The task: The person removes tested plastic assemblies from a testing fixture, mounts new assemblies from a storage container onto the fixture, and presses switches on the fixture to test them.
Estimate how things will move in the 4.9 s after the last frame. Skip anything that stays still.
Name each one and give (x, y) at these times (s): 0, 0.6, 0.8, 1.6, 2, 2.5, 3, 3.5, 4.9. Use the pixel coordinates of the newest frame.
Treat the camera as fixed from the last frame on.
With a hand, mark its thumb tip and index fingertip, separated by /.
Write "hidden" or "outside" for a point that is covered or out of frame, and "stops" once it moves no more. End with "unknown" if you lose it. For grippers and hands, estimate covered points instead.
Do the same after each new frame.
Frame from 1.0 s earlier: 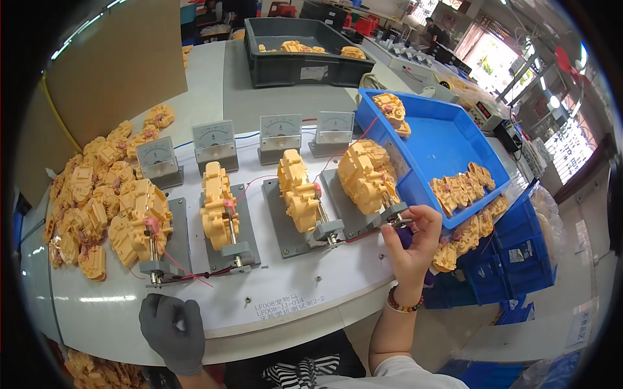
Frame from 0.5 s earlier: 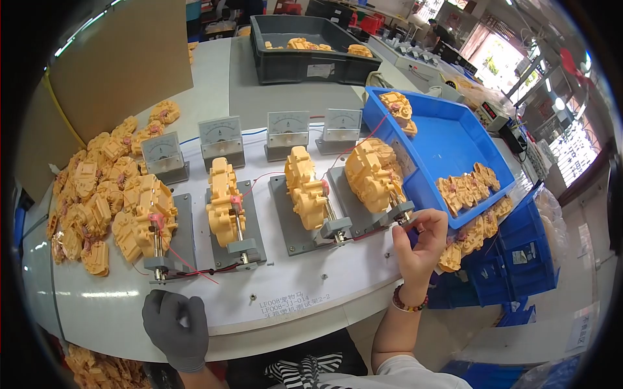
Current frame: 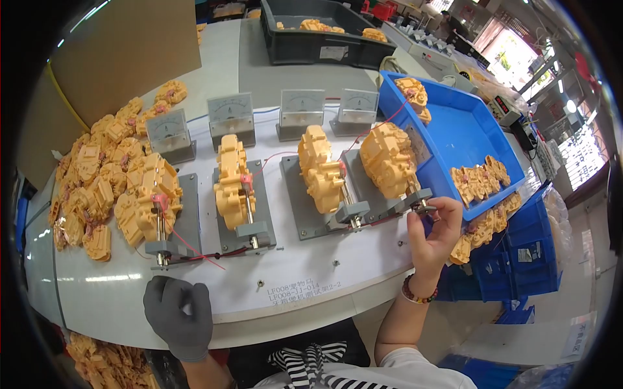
left hand: (193, 289)/(185, 294) (187, 291)/(187, 298) outside outside outside outside (175, 304)/(164, 301) (198, 281)/(186, 290) (210, 306)/(199, 304)
right hand: (411, 212)/(431, 202) (454, 233)/(464, 221) (474, 335)/(471, 322) outside (358, 387)/(364, 379) (365, 377)/(365, 367) (445, 273)/(446, 277) (399, 235)/(407, 243) (402, 253)/(404, 249)

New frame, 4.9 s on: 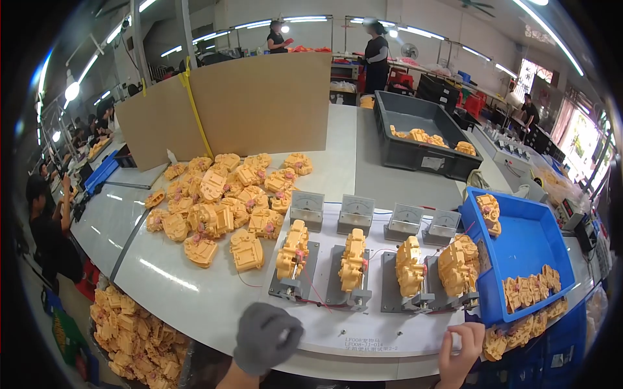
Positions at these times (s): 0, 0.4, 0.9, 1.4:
left hand: (305, 332)/(300, 327) (348, 335)/(340, 329) (304, 330)/(300, 321) (292, 323)/(285, 310)
right hand: (446, 333)/(449, 330) (401, 334)/(404, 331) (403, 331)/(406, 326) (403, 331)/(405, 325)

